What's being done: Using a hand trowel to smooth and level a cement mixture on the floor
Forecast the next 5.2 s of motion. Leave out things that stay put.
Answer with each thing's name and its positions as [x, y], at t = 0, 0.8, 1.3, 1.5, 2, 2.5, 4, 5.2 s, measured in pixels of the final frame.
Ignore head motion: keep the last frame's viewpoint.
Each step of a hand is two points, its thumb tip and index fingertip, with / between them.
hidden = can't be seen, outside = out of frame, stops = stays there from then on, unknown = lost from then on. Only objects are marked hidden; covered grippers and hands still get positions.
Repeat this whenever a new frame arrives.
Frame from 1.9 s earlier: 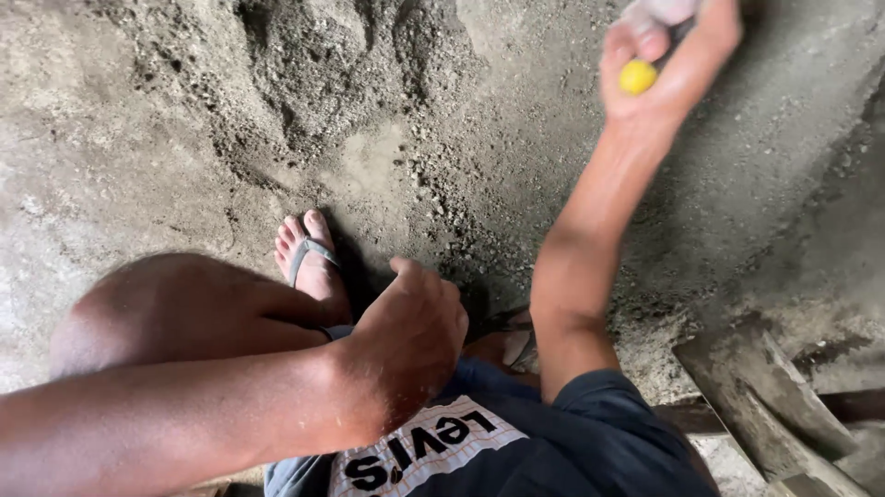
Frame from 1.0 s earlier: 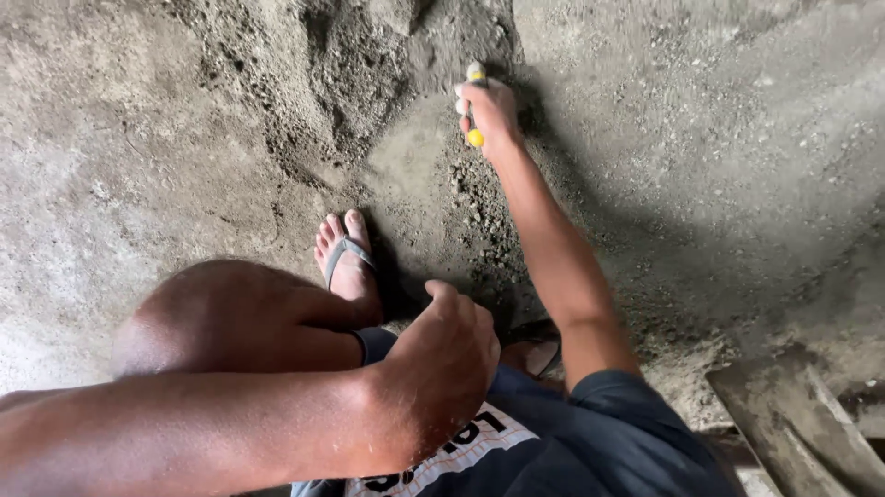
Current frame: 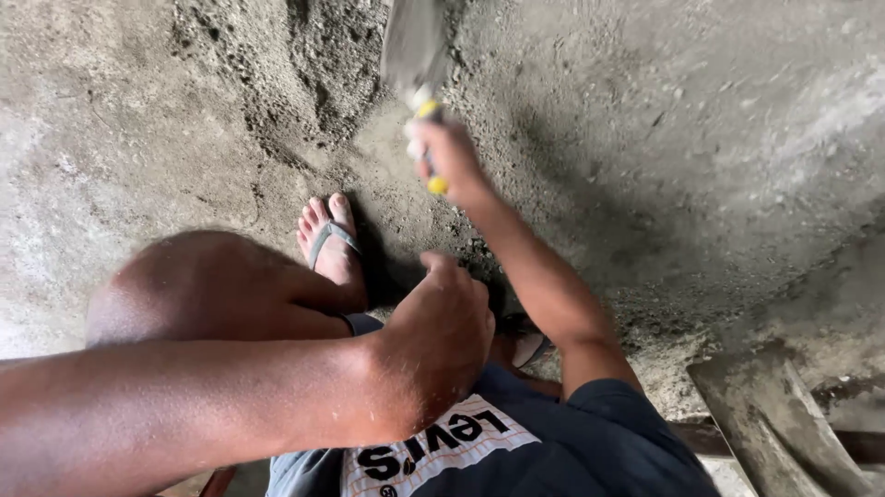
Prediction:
hand trowel with yellow and black handle: [422, 94] [470, 10] [750, 36] [447, 90] [384, 93] [472, 51] [448, 62] [399, 151]
left hand: [484, 351]/[475, 308] [474, 353]/[471, 317] [479, 353]/[475, 308] [490, 357]/[482, 310] [474, 358]/[471, 312] [477, 361]/[472, 323] [467, 370]/[467, 321] [481, 355]/[472, 315]
right hand: [414, 129]/[411, 133] [451, 36]/[455, 40] [715, 32]/[702, 67] [446, 137]/[440, 148] [377, 125]/[376, 127] [455, 79]/[450, 69] [433, 82]/[435, 76] [409, 173]/[405, 176]

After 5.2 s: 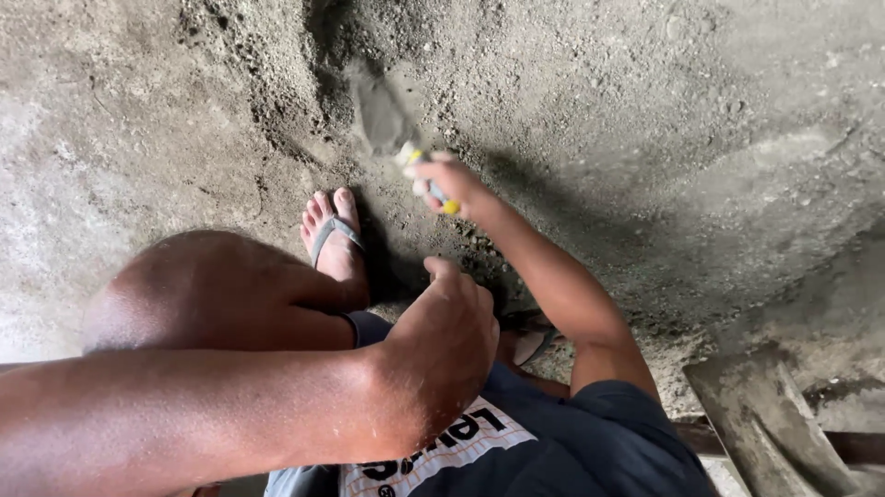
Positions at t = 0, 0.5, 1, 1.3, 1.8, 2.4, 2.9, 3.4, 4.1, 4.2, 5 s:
hand trowel with yellow and black handle: [404, 146] [496, 59] [775, 96] [505, 59] [430, 76] [615, 48] [374, 116] [302, 163] [515, 28] [627, 57] [383, 143]
left hand: [489, 350]/[479, 310] [487, 373]/[481, 325] [480, 356]/[475, 319] [489, 349]/[482, 312] [475, 355]/[469, 309] [485, 354]/[475, 317] [498, 366]/[483, 319] [478, 366]/[464, 322] [481, 370]/[470, 324] [480, 373]/[471, 326] [488, 372]/[482, 318]
right hand: [414, 168]/[410, 172] [480, 72]/[479, 77] [849, 40]/[786, 85] [485, 84]/[478, 97] [431, 102]/[419, 94] [626, 4]/[624, 29] [377, 149]/[380, 155] [306, 179]/[311, 179] [502, 29]/[501, 38] outside/[623, 29] [390, 162]/[383, 163]

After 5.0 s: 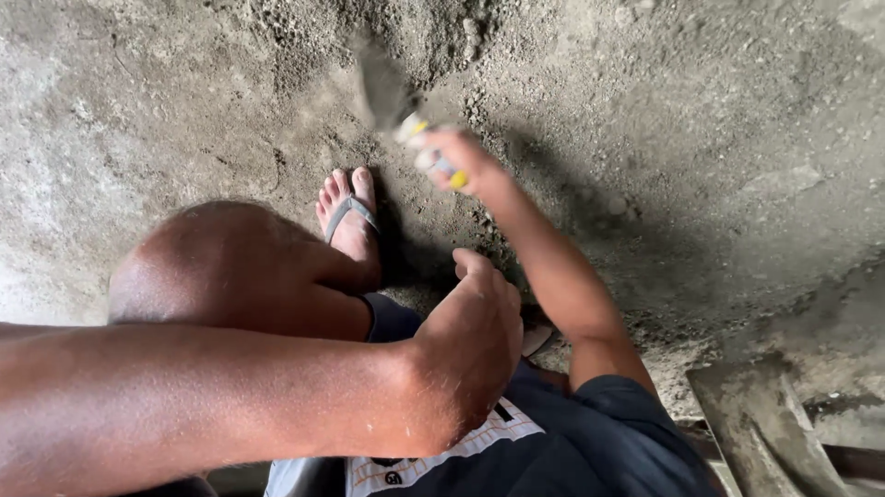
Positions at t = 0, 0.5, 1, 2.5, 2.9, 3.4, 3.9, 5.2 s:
hand trowel with yellow and black handle: [407, 121] [552, 22] [782, 59] [674, 74] [433, 167] [596, 69] [660, 137] outside
left hand: [504, 359]/[500, 305] [496, 371]/[496, 314] [502, 345]/[493, 304] [519, 338]/[506, 320] [552, 349]/[538, 326] [546, 355]/[534, 334] [550, 341]/[540, 326] [538, 313]/[528, 273]
right hand: [413, 143]/[405, 143] [537, 39]/[536, 37] [803, 37]/[773, 55] [734, 2]/[695, 37] [429, 192]/[421, 188] [575, 73]/[571, 72] [680, 91]/[654, 111] outside

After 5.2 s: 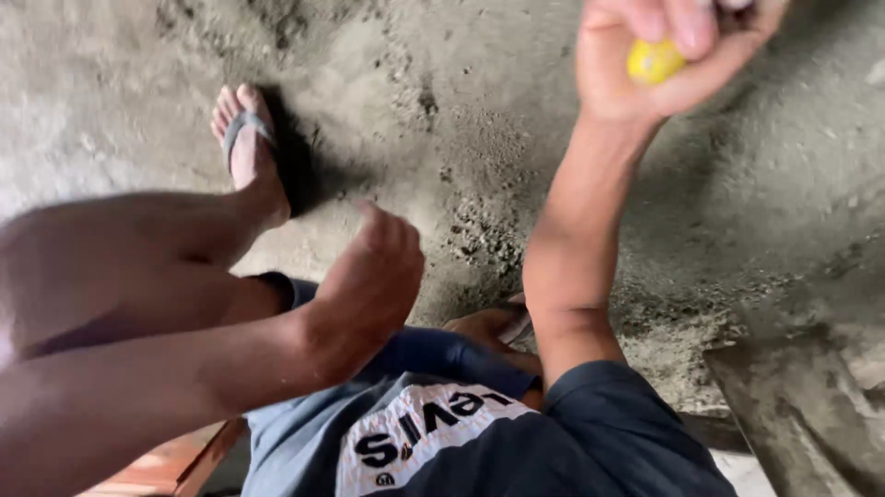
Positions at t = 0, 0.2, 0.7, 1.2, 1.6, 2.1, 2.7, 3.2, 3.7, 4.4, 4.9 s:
hand trowel with yellow and black handle: [684, 34] outside outside outside outside [344, 25] [336, 135] outside [359, 27] [345, 64] outside
left hand: [407, 279]/[402, 242] [329, 254]/[328, 229] [179, 155]/[217, 145] [172, 204]/[233, 193] [280, 281]/[297, 252] [260, 216]/[264, 198] [210, 245]/[249, 203] [214, 247]/[242, 215] [222, 233]/[233, 213] [237, 228]/[252, 211] [227, 244]/[251, 217]
right hand: outside/[744, 19] outside outside outside outside unknown

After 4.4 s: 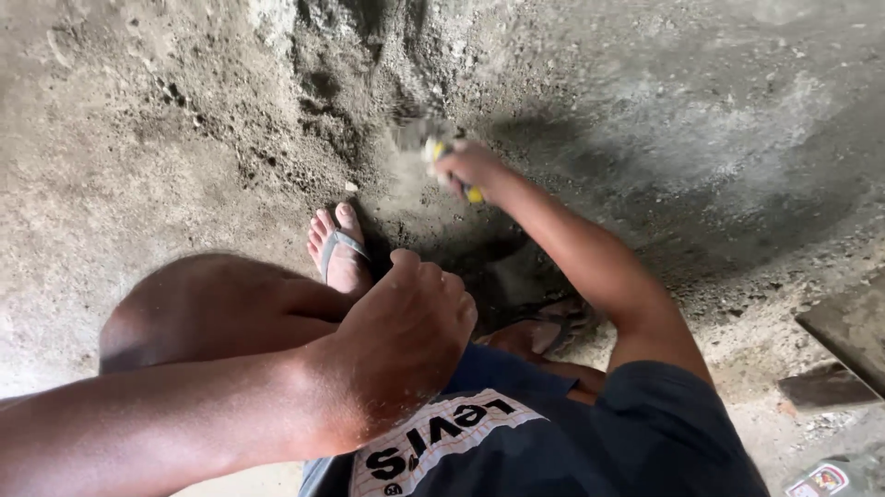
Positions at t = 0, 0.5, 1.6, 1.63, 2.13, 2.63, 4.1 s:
hand trowel with yellow and black handle: [433, 148] [492, 35] [515, 160] [519, 151] [661, 49] [464, 85] hidden
left hand: [457, 328]/[451, 308] [454, 344]/[452, 313] [452, 317]/[440, 306] [451, 320]/[440, 310] [448, 325]/[443, 316] [456, 316]/[448, 307] [448, 357]/[452, 296]
right hand: [440, 174]/[434, 164] [474, 59]/[473, 53] [502, 187]/[501, 182] [507, 178]/[505, 175] [638, 45]/[637, 43] [459, 118]/[450, 106] unknown

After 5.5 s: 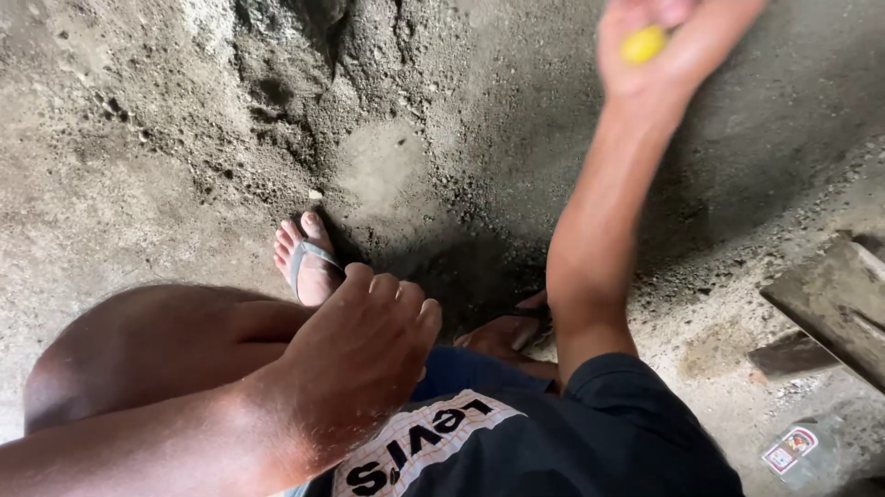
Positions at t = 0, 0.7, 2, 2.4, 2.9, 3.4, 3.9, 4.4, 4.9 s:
hand trowel with yellow and black handle: hidden [337, 118] [371, 187] [395, 104] [436, 18] [419, 147] [409, 228] [452, 76] [709, 16]
left hand: [417, 337]/[408, 328] [426, 332]/[416, 303] [431, 335]/[423, 313] [414, 341]/[403, 329] [416, 346]/[405, 340] [408, 365]/[413, 300] [412, 332]/[402, 319] [404, 348]/[397, 331] [411, 369]/[409, 305]

